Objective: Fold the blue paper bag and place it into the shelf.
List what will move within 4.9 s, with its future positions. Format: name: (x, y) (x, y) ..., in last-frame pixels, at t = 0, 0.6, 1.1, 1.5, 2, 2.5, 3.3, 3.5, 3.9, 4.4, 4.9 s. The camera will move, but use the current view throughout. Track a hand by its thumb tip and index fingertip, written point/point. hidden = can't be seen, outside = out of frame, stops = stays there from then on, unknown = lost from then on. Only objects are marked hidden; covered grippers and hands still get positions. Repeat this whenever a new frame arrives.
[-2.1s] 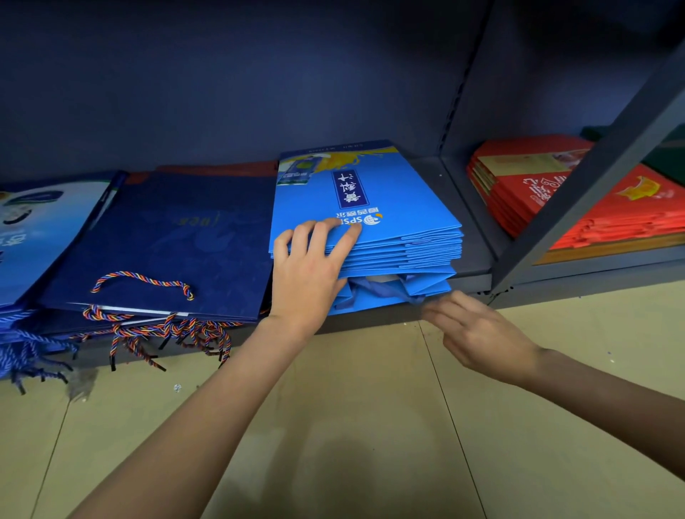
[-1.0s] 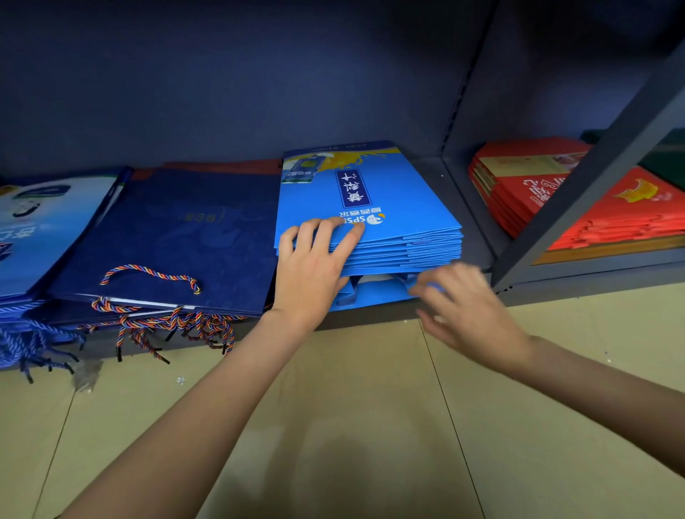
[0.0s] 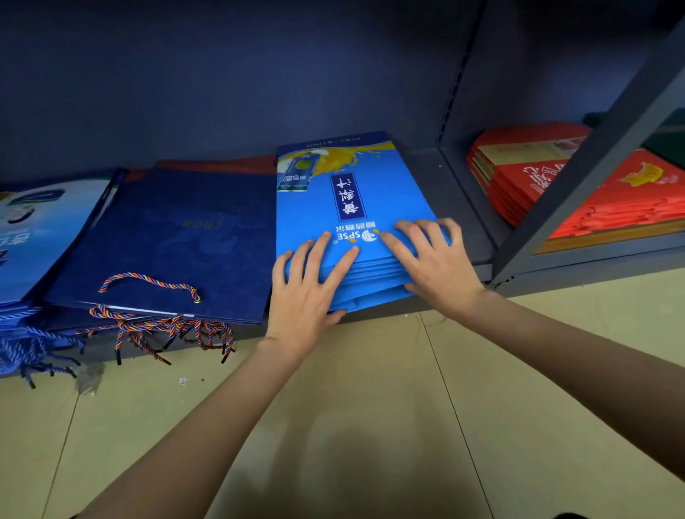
stack of bright blue paper bags with yellow juice print: (353, 212) (353, 214) (364, 224) (395, 214) (373, 216) (377, 211) stops
left hand: (335, 319)/(342, 246) (331, 312)/(319, 238) (308, 313)/(313, 252) (337, 302)/(339, 235) (324, 299)/(314, 235) (338, 301)/(324, 226) (345, 298)/(335, 229) (347, 300)/(336, 228) (354, 290)/(341, 225) (353, 294)/(357, 243) (348, 296)/(355, 243)
right hand: (417, 285)/(394, 233) (411, 296)/(410, 219) (415, 311)/(425, 238) (453, 308)/(453, 226) (438, 302)/(422, 226) (450, 283)/(434, 212) (445, 299)/(427, 226) (437, 301)/(424, 224) (442, 291)/(429, 216) (429, 290)/(425, 217) (428, 287)/(427, 218)

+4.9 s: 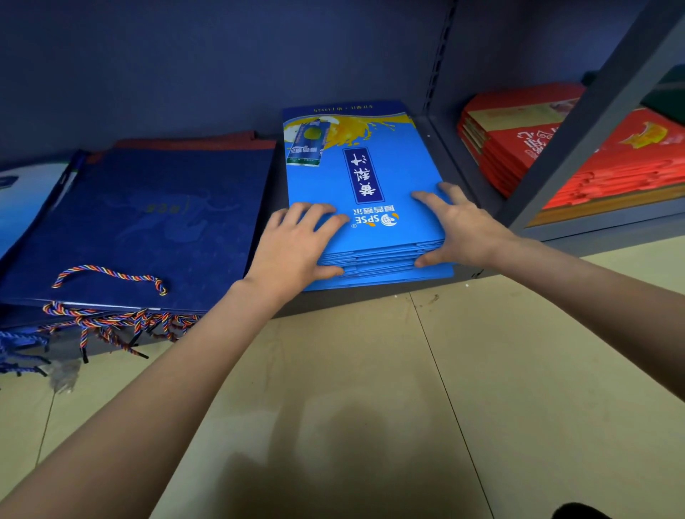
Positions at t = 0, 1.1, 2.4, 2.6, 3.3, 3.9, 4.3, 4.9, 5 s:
stack of bright blue paper bags with yellow juice print: (363, 184) (362, 183) (363, 192) (363, 190) (364, 187) (364, 189) (386, 181) (371, 180) (372, 178)
left hand: (330, 278)/(335, 221) (334, 279)/(342, 223) (323, 287)/(316, 210) (343, 286)/(318, 207) (333, 298)/(345, 229) (320, 289)/(306, 209) (351, 280)/(342, 205) (335, 282)/(328, 201) (339, 279)/(323, 193)
right hand: (415, 266)/(413, 190) (415, 263)/(417, 186) (427, 286)/(416, 207) (421, 289)/(416, 206) (426, 278)/(418, 199) (423, 281)/(416, 202) (454, 265)/(455, 184) (445, 268)/(437, 180) (456, 263)/(445, 174)

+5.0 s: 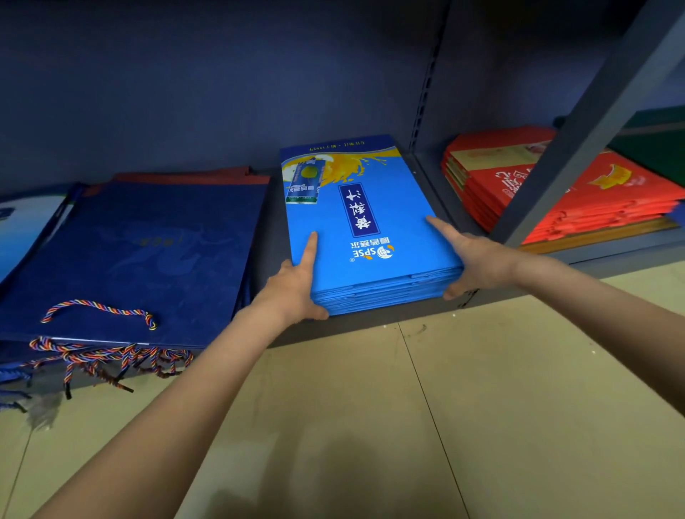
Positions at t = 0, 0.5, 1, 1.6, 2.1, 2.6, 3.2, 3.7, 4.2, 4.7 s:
left hand: (328, 312)/(313, 229) (335, 310)/(312, 229) (358, 295)/(338, 223) (364, 274)/(333, 261) (360, 289)/(332, 274) (359, 303)/(340, 239) (337, 301)/(316, 235) (351, 292)/(340, 250) (322, 314)/(338, 281) (342, 314)/(306, 248)
right hand: (440, 297)/(429, 212) (436, 285)/(421, 225) (425, 285)/(419, 220) (429, 267)/(419, 234) (411, 270)/(421, 247) (418, 291)/(418, 253) (424, 284)/(424, 251) (421, 283)/(424, 250) (419, 286)/(423, 251) (422, 299)/(421, 240)

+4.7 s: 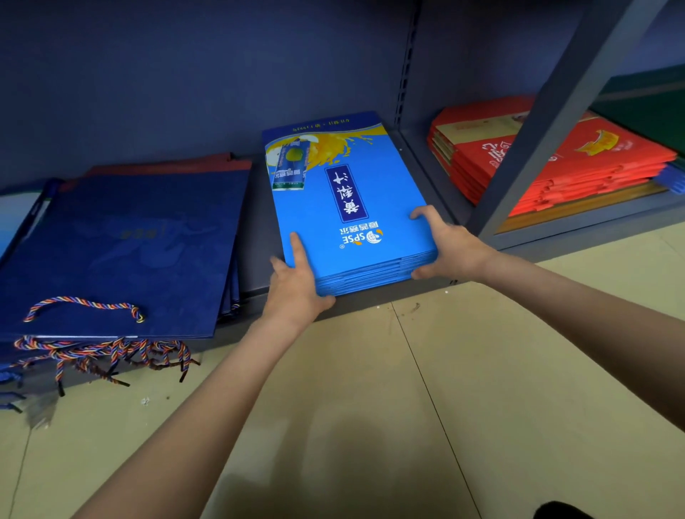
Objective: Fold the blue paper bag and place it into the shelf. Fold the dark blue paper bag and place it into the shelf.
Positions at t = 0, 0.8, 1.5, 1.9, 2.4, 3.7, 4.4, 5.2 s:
stack of bright blue paper bags with yellow juice print: (346, 198) (361, 196) (363, 196) (365, 195) (366, 191) (364, 197) (371, 189) (371, 189)
stack of dark blue paper bags with multicolored rope handles: (126, 251) (126, 251) (126, 251) (126, 251) (126, 251) (126, 251) (126, 251) (104, 248)
left hand: (332, 296)/(291, 231) (338, 292)/(312, 223) (341, 287)/(312, 214) (326, 296)/(316, 219) (303, 276)/(293, 185) (328, 295)/(314, 218) (198, 289)/(185, 211) (48, 366)/(41, 269)
right hand: (411, 277)/(408, 217) (444, 266)/(422, 196) (439, 268)/(419, 193) (440, 265)/(423, 196) (428, 224)/(400, 178) (441, 264)/(394, 203) (287, 279)/(265, 218) (190, 332)/(198, 237)

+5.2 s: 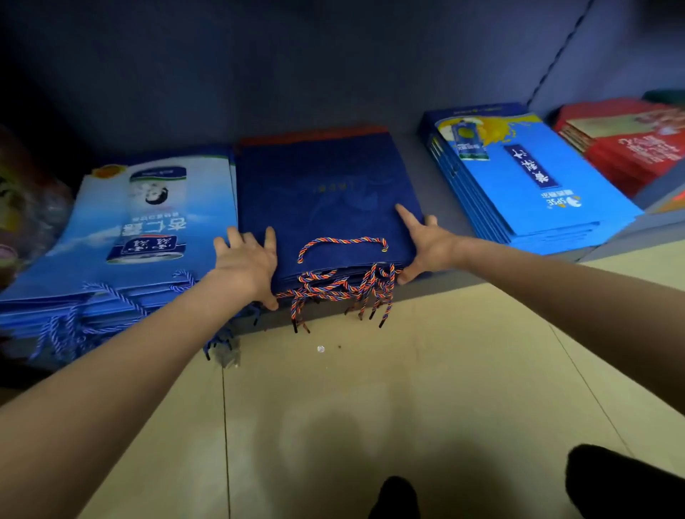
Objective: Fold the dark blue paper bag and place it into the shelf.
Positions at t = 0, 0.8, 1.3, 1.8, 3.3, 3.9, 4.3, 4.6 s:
stack of dark blue paper bags with multicolored rope handles: (326, 205) (388, 207) (400, 221) (398, 222) (370, 206) (378, 204) (374, 201) (374, 198)
left hand: (279, 306)/(266, 222) (337, 308)/(313, 226) (343, 315)/(325, 243) (347, 320)/(327, 244) (310, 303)/(298, 222) (319, 304)/(311, 220) (319, 298)/(305, 214) (317, 293)/(306, 211)
right hand: (397, 284)/(396, 202) (476, 230)/(443, 191) (475, 290)/(456, 230) (473, 294)/(454, 235) (451, 272)/(420, 198) (457, 276)/(432, 200) (453, 278)/(430, 198) (453, 271)/(427, 196)

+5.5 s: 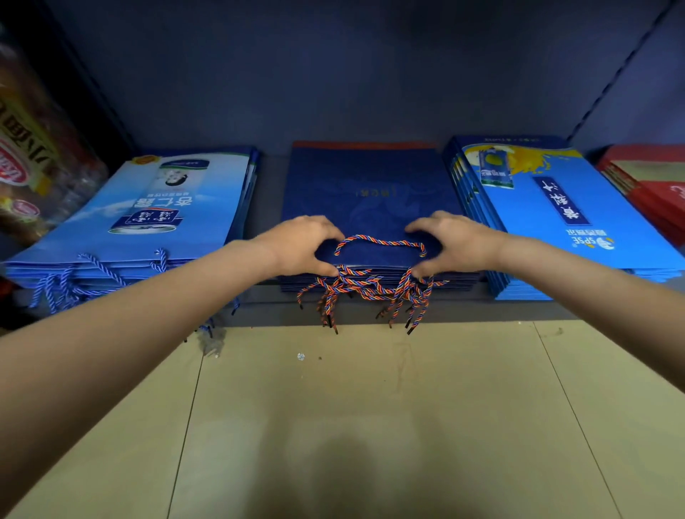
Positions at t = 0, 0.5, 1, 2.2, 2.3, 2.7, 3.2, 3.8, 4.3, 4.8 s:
left hand: (337, 273)/(344, 233) (340, 243)/(335, 238) (341, 212)/(333, 211) (373, 235)/(346, 219) (374, 242)/(349, 220) (338, 264)/(330, 236) (320, 287)/(339, 273) (341, 277)/(328, 274) (323, 304)/(304, 297) (307, 281)/(328, 269)
right hand: (411, 277)/(408, 228) (407, 257)/(400, 233) (408, 229)/(419, 211) (442, 279)/(460, 281) (428, 272)/(447, 269) (387, 268)/(377, 246) (391, 259)/(392, 247) (393, 266)/(394, 242) (398, 253)/(406, 238) (401, 263)/(396, 235)

